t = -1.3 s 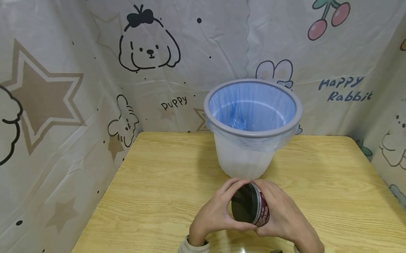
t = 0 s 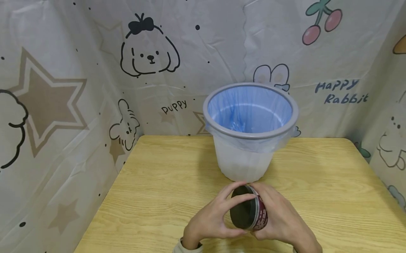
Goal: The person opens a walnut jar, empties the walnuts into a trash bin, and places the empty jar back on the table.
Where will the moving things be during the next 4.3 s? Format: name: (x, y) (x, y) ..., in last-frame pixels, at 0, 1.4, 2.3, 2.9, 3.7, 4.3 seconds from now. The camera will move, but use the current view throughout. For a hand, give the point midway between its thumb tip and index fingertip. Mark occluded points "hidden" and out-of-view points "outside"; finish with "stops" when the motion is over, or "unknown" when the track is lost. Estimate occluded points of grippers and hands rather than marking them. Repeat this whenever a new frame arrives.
left hand: (249, 212) (249, 209) (249, 205) (248, 202) stops

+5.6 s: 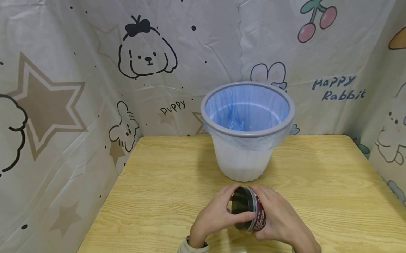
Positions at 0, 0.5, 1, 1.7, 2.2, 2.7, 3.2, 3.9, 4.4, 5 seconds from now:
left hand: (248, 196) (253, 213) (251, 217) (250, 214) (250, 213) (251, 210) (250, 208) (251, 204) (249, 200) (247, 198)

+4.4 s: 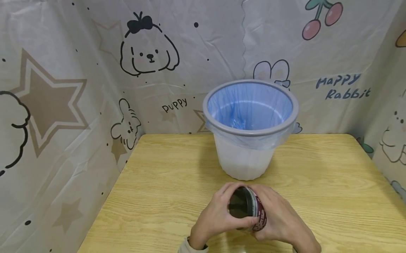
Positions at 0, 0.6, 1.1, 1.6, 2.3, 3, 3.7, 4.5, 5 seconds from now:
left hand: (251, 199) (249, 197) (248, 195) (247, 194) (252, 211) (251, 211) (251, 207) (252, 204) (252, 200)

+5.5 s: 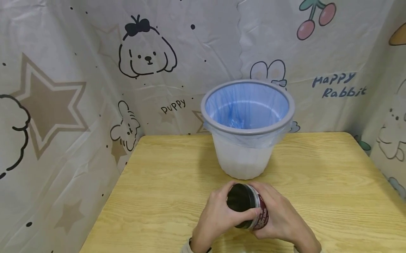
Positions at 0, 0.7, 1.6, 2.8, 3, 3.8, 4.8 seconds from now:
left hand: (251, 195) (246, 193) (247, 193) (247, 215) stops

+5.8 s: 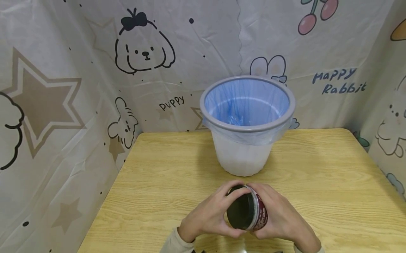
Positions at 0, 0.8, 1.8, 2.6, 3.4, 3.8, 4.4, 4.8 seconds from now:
left hand: (247, 208) (246, 207) (248, 204) (247, 203) (246, 199) (246, 202) (252, 215) (249, 218)

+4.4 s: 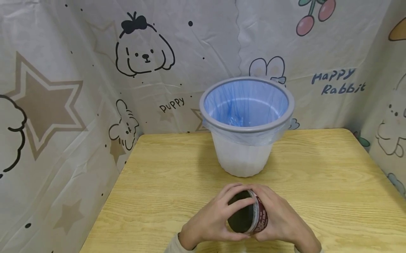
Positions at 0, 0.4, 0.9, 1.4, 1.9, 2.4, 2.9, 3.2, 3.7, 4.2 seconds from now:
left hand: (251, 215) (249, 218) (247, 216) (248, 215) (247, 213) (248, 210) (248, 208) (247, 205) (247, 204) (244, 202)

